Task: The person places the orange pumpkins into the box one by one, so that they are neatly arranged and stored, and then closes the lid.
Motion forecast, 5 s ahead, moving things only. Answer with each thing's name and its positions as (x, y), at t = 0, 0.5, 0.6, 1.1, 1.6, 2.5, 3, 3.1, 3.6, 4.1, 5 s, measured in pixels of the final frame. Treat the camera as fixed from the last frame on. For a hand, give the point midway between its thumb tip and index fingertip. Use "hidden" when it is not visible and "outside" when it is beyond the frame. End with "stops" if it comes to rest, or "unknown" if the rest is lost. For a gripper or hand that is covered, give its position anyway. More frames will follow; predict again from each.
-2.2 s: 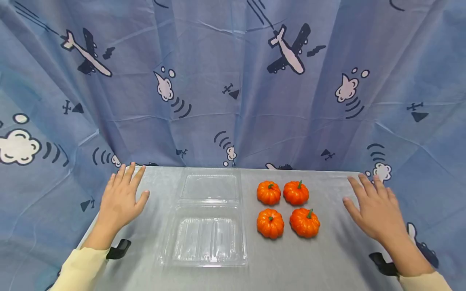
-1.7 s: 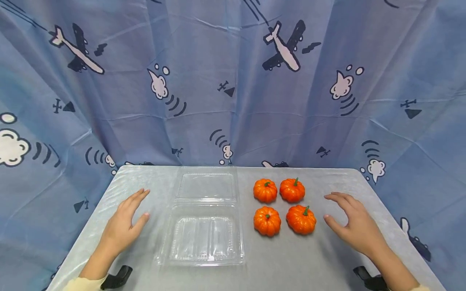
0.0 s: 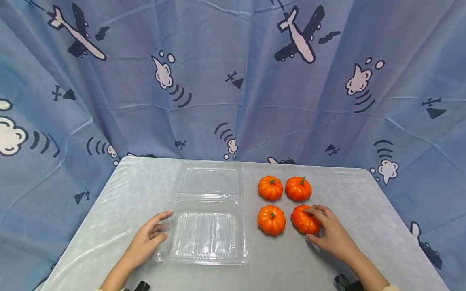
small orange pumpkin: (306, 220) (306, 220) (306, 220) (308, 217) (302, 211) (257, 205) (233, 210) (228, 211) (209, 221) (195, 234) (182, 242)
right hand: (313, 222) (313, 220) (314, 221) (315, 217) (311, 210) (268, 205) (243, 208) (238, 209) (218, 218) (202, 230) (188, 237)

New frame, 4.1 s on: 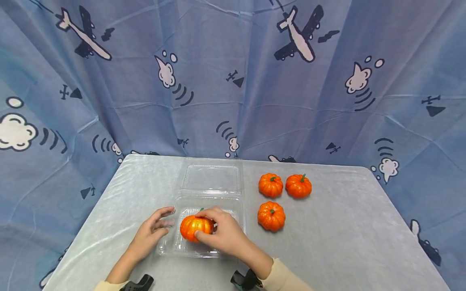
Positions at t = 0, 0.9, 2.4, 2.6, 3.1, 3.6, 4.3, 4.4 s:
small orange pumpkin: (197, 229) (184, 237) stops
right hand: (204, 225) (190, 232) (191, 230) (193, 229) (204, 228) (225, 224) (255, 218) (262, 218)

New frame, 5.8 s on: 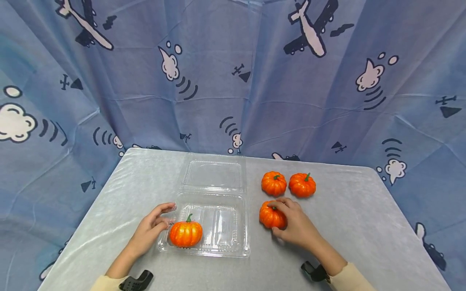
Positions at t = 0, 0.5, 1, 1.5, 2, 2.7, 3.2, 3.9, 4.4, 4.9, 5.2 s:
small orange pumpkin: (273, 215) (271, 217) (267, 215) (256, 214) (241, 218) (226, 228) (220, 234) stops
right hand: (279, 216) (279, 214) (276, 213) (265, 213) (249, 217) (231, 227) (224, 232) stops

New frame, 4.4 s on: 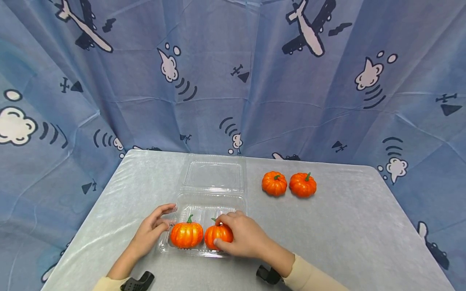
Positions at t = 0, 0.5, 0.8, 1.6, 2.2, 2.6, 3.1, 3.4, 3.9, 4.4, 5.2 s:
right hand: (224, 234) (224, 233) (223, 232) (223, 231) (246, 209) (263, 190) (272, 179) stops

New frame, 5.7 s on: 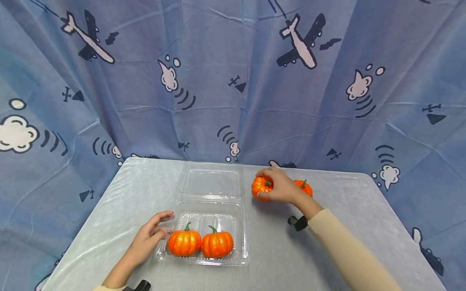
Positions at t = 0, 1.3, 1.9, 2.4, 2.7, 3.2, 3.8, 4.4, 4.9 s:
small orange pumpkin: (264, 188) (236, 194) (226, 196) (219, 198) (216, 199) (209, 202) (202, 206) (195, 213) (192, 214)
right hand: (264, 185) (238, 194) (228, 198) (221, 198) (221, 194) (214, 198) (206, 204) (201, 212) (198, 214)

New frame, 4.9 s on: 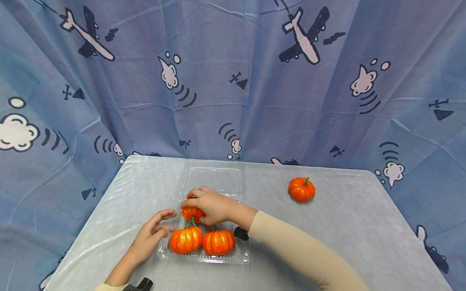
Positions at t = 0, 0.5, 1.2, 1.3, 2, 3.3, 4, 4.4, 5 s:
right hand: (199, 212) (198, 215) (197, 213) (197, 213) (202, 207) (252, 180) (284, 173) (298, 172) (313, 175)

